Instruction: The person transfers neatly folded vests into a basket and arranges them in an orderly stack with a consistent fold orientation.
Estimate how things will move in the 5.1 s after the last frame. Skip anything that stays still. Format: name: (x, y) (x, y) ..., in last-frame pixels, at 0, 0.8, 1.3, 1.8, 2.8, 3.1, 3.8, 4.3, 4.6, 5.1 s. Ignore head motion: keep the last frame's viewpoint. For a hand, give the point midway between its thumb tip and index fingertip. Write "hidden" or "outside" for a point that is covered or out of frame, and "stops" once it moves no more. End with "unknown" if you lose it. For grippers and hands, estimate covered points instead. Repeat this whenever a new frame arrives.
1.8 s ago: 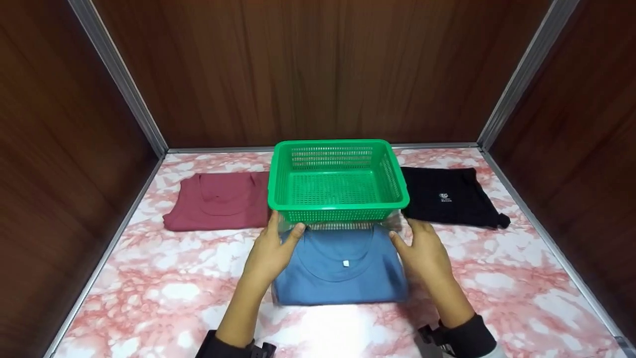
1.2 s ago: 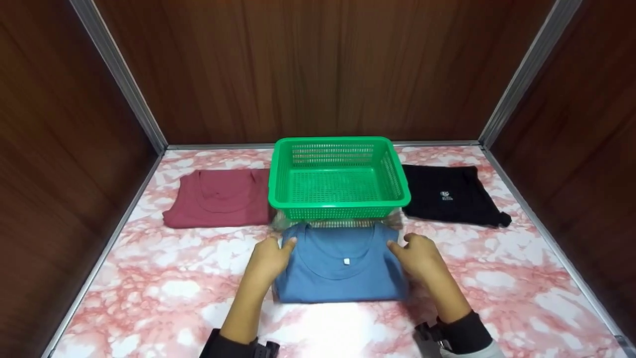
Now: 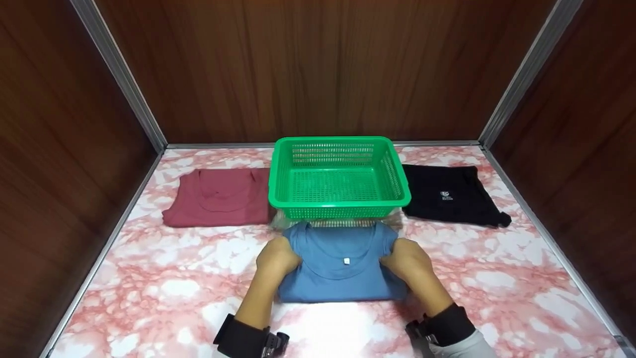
folded blue vest: (342, 264) (343, 263) (343, 262) (345, 261) (350, 255) (350, 252) (348, 236) (350, 225) (351, 215) (350, 207)
left hand: (298, 254) (303, 255) (295, 251) (296, 251) (297, 247) (298, 241) (299, 223) (300, 211) (300, 203) (300, 195)
right hand: (392, 257) (396, 253) (392, 249) (396, 246) (404, 239) (403, 234) (402, 221) (403, 210) (404, 203) (402, 195)

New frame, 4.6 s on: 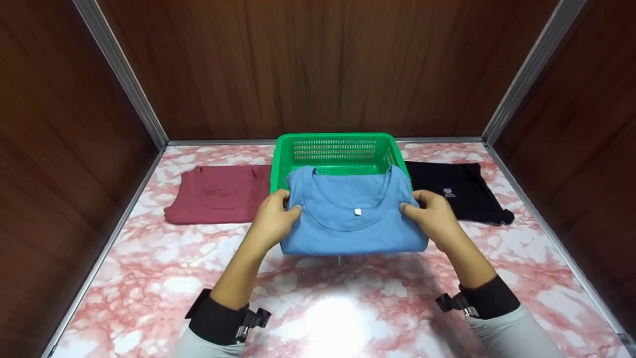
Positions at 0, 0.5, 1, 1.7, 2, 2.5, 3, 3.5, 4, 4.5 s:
folded blue vest: (353, 213) (352, 205) (351, 198) (350, 187) (348, 182) (347, 175) (347, 171) (346, 168) stops
left hand: (302, 201) (302, 193) (303, 186) (303, 172) (302, 168) (302, 160) (301, 155) stops
right hand: (406, 201) (405, 192) (402, 185) (399, 175) (396, 170) (396, 163) (394, 161) (396, 155) stops

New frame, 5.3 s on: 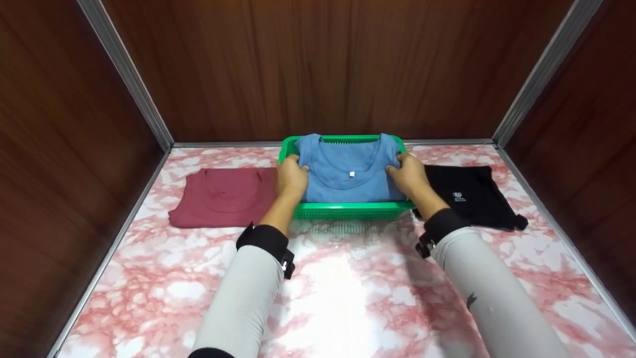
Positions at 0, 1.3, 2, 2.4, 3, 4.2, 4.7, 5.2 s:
folded blue vest: (349, 173) (346, 180) (346, 182) stops
left hand: (308, 158) (311, 162) (313, 165) (314, 168) (314, 169) (316, 177) (317, 180) (319, 183)
right hand: (398, 157) (389, 163) (388, 165) (385, 171) (386, 172) (390, 172) (388, 176) (387, 179)

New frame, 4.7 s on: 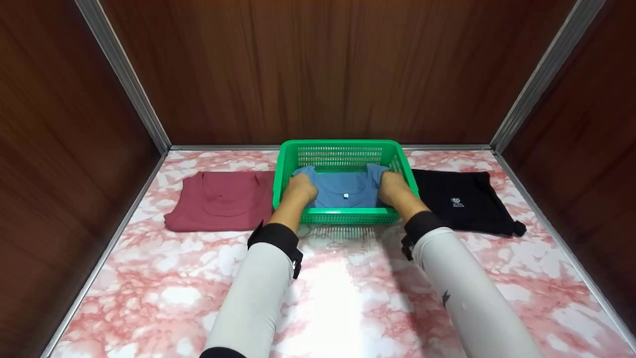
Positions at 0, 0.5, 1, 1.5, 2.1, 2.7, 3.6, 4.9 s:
left hand: (315, 185) (317, 187) (320, 182) (326, 178) (329, 175) (335, 181) (337, 197) (389, 233)
right hand: (387, 181) (386, 184) (383, 176) (382, 172) (384, 171) (385, 181) (380, 197) (405, 234)

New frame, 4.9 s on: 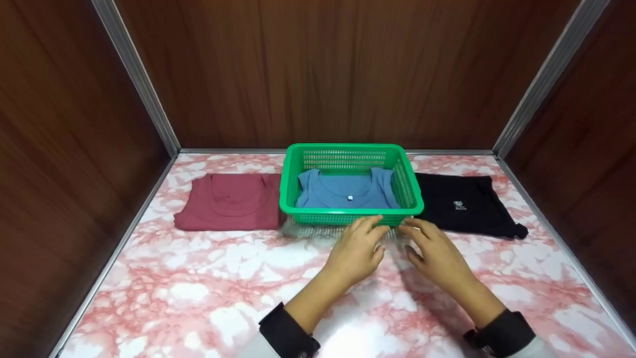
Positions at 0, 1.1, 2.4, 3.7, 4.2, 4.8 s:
folded black vest with white logo: (462, 204) (462, 204) (461, 204) (460, 212) (460, 220) (460, 225)
left hand: (391, 233) (430, 241) (450, 232) (436, 242) (431, 251) (430, 262)
right hand: (408, 234) (447, 225) (481, 212) (477, 229) (477, 239) (476, 245)

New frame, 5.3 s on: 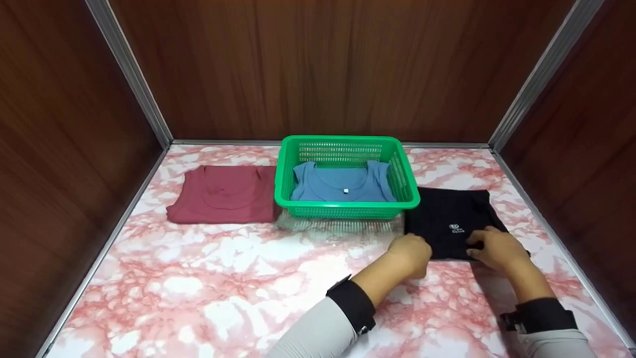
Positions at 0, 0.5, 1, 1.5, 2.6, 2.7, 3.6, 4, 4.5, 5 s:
folded black vest with white logo: (455, 224) (457, 229) (458, 235) (457, 243) (455, 253) (454, 254) (451, 262) (450, 265) (450, 265) (443, 267)
left hand: (426, 262) (423, 269) (419, 276) (420, 284) (418, 302) (418, 302) (415, 313) (415, 318) (412, 318) (404, 319)
right hand: (472, 245) (473, 253) (474, 260) (474, 269) (472, 281) (472, 282) (470, 290) (469, 293) (469, 293) (461, 295)

